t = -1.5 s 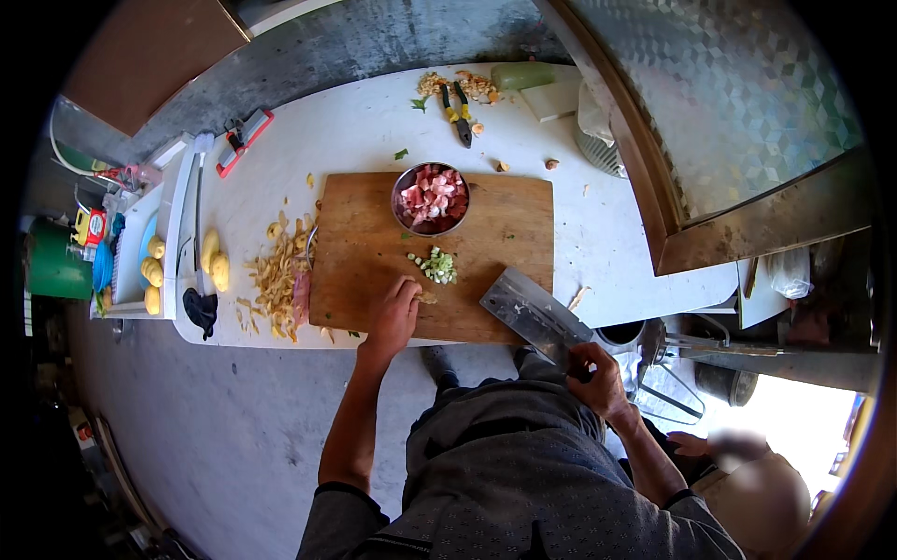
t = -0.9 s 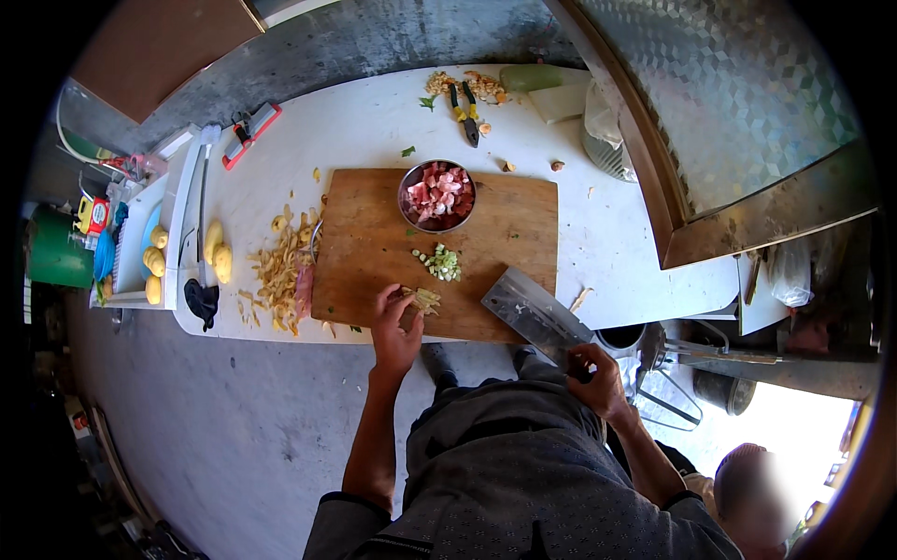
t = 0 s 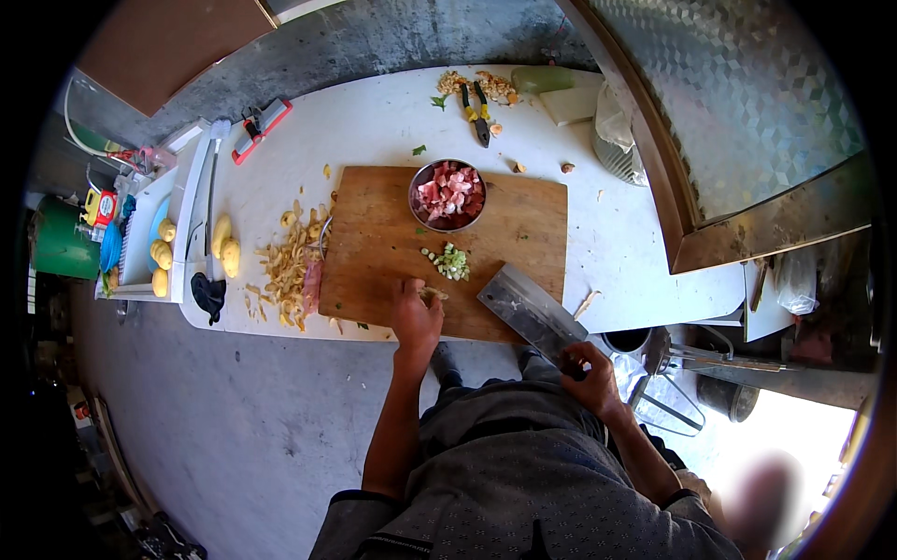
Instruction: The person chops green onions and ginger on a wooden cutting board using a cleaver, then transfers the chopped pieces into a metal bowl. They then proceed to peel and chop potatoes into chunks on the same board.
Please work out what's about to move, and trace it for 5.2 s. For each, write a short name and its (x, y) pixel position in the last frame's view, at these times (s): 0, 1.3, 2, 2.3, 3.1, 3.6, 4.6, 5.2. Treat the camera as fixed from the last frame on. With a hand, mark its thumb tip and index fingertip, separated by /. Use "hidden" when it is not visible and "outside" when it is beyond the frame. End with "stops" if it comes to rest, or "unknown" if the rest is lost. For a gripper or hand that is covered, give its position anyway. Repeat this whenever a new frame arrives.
steel cleaver with dark handle: (535, 315) (534, 317) (536, 310) (534, 310) (535, 309) (523, 301) (518, 299) (514, 304)
left hand: (435, 297)/(422, 283) (433, 300)/(415, 283) (436, 298)/(415, 276) (429, 306)/(411, 286) (416, 304)/(412, 289) (417, 305)/(414, 287) (437, 314)/(423, 297) (435, 309)/(419, 285)
right hand: (567, 376)/(569, 351) (566, 376)/(569, 352) (568, 368)/(571, 346) (566, 370)/(569, 344) (564, 367)/(566, 344) (549, 362)/(554, 339) (545, 367)/(551, 340) (546, 370)/(550, 344)

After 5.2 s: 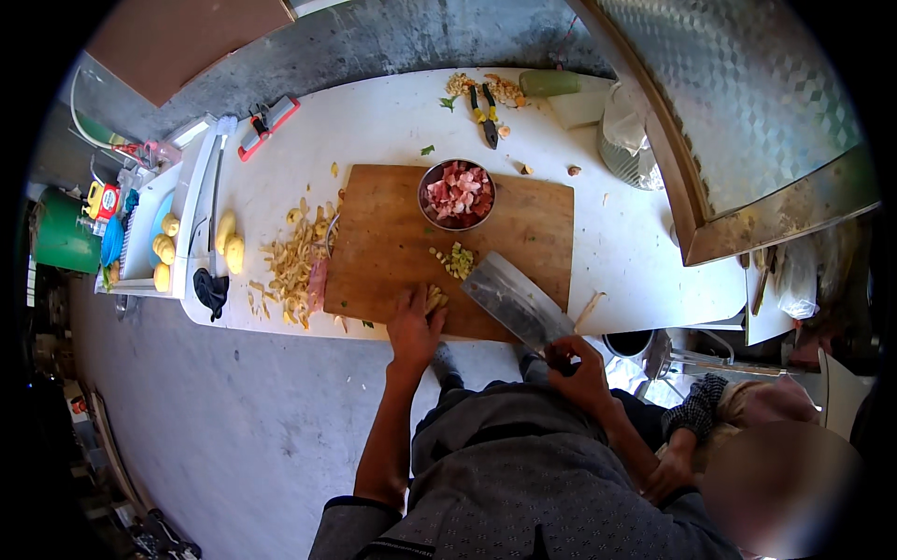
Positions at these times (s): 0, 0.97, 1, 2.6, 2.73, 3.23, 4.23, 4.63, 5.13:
steel cleaver with dark handle: (520, 305) (499, 304) (501, 304) (467, 320) (466, 319) (467, 318) (454, 313) (449, 303) (447, 310)
left hand: (440, 310)/(425, 285) (436, 305)/(432, 296) (436, 304)/(432, 296) (437, 316)/(436, 307) (437, 314)/(436, 306) (439, 316)/(437, 298) (439, 316)/(437, 302) (438, 308)/(439, 294) (437, 313)/(438, 301)
right hand: (551, 371)/(556, 345) (539, 364)/(535, 337) (538, 365)/(534, 337) (510, 366)/(511, 355) (507, 360)/(512, 352) (509, 349)/(512, 344) (492, 336)/(497, 334) (483, 326)/(486, 325) (484, 329)/(489, 330)

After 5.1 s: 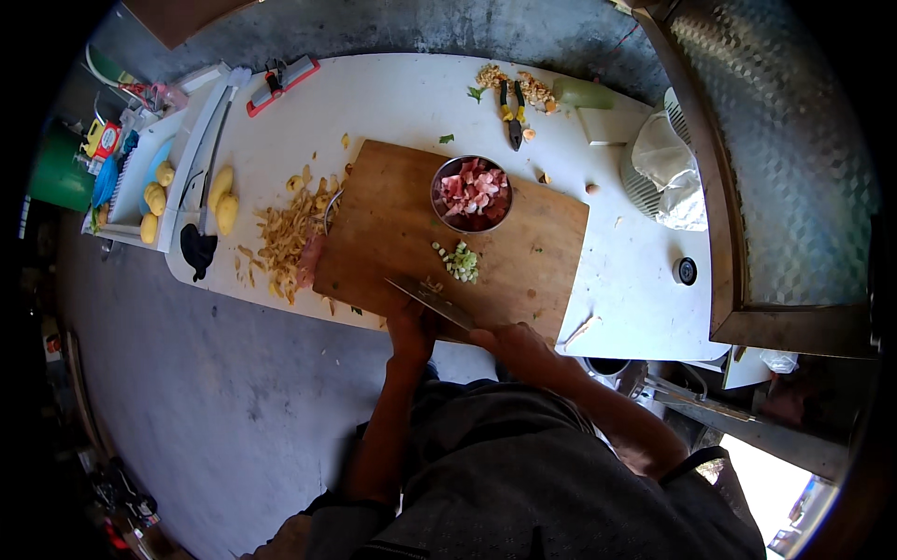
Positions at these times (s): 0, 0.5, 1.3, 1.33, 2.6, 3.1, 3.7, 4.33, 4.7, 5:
steel cleaver with dark handle: (442, 308) (447, 312) (441, 310) (437, 307) (436, 303) (430, 301) (452, 306) (442, 283) (447, 292) (441, 304)
bunch of ginger pieces: (430, 287) (434, 289) (435, 291) (436, 289) (436, 282) (435, 285) (443, 278) (447, 275) (449, 273) (433, 279)
right hand: (477, 335)/(480, 335) (485, 339)/(486, 335) (478, 336)/(480, 339) (475, 333)/(479, 337) (477, 330)/(483, 335) (467, 324)/(475, 331) (493, 327)/(511, 355) (478, 302)/(496, 326) (486, 312)/(501, 339) (486, 334)/(491, 337)

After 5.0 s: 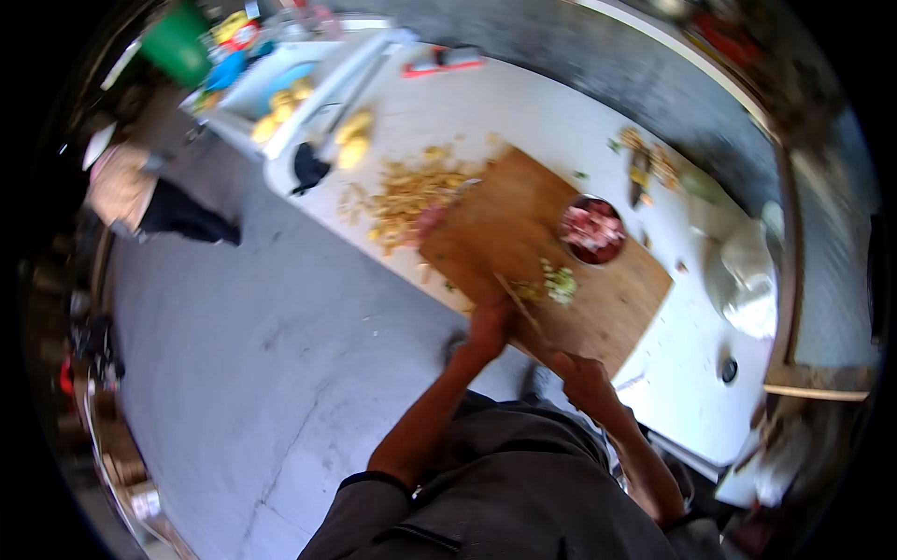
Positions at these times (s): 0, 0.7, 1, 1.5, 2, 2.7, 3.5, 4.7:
right hand: (556, 357)/(555, 363) (548, 334)/(546, 365) (551, 346)/(550, 374) (551, 354)/(548, 366) (550, 346)/(547, 356) (549, 364)/(546, 368) (555, 356)/(554, 375) (552, 340)/(550, 356)

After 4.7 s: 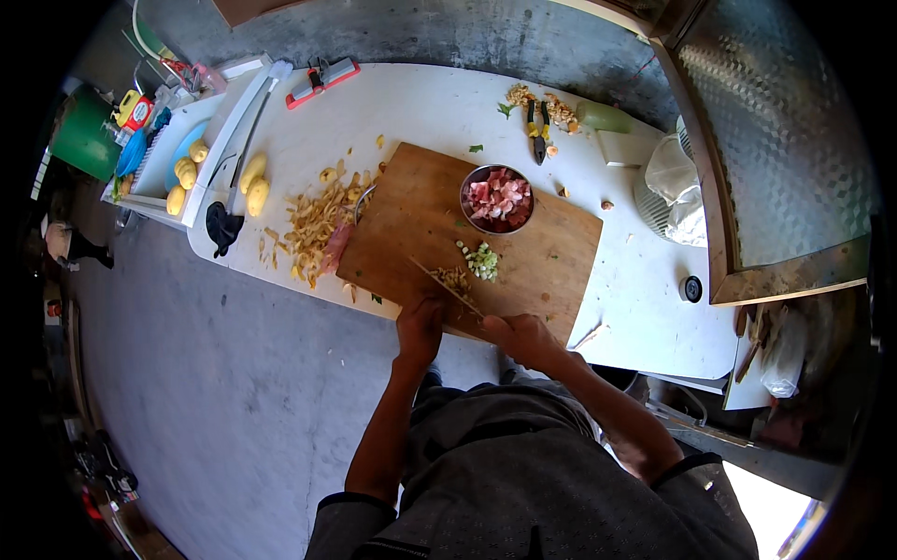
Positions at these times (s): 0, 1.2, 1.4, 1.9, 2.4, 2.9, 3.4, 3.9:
steel cleaver with dark handle: (454, 293) (444, 284) (442, 304) (433, 301) (438, 307) (421, 295) (432, 308) (427, 300)
right hand: (487, 318)/(495, 334) (472, 312)/(482, 339) (481, 327)/(487, 336) (470, 325)/(477, 333) (477, 327)/(482, 339) (455, 315)/(465, 330) (468, 329)/(477, 338) (462, 324)/(467, 328)

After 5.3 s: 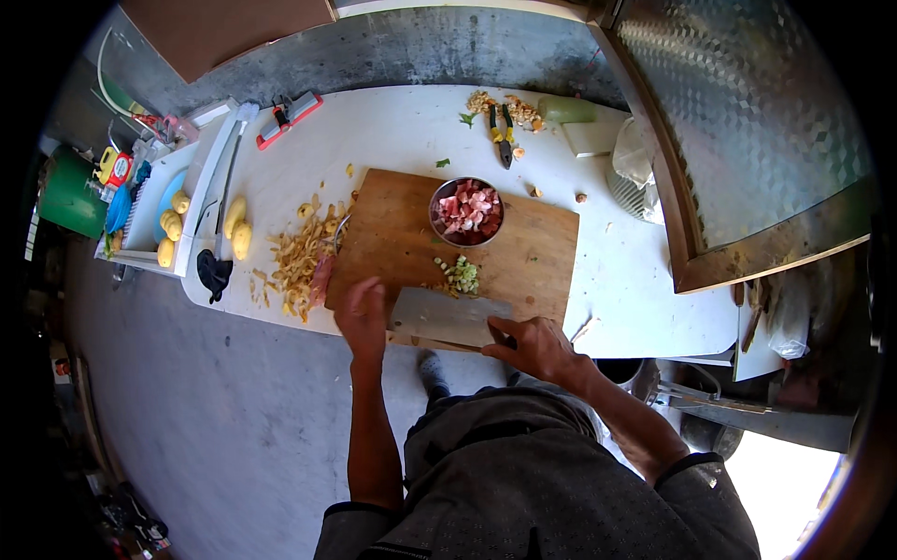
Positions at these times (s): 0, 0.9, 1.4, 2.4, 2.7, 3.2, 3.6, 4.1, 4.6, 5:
steel cleaver with dark handle: (455, 319) (459, 335) (458, 342) (471, 295) (503, 300) (495, 310) (494, 316) (478, 339) (507, 330) (555, 289)
left hand: (383, 288)/(380, 281) (426, 281)/(417, 286) (465, 302)/(446, 303) (421, 318)/(406, 290) (439, 298)/(432, 269) (408, 280)/(405, 270) (444, 296)/(438, 294) (498, 312)/(493, 307) (446, 283)/(443, 281) (417, 325)/(407, 306)
right hand: (489, 352)/(498, 333) (489, 366)/(495, 341) (485, 372)/(488, 342) (517, 325)/(514, 316) (540, 338)/(539, 316) (537, 358)/(542, 322) (532, 357)/(533, 322) (516, 370)/(509, 336) (548, 367)/(548, 333) (578, 342)/(586, 310)

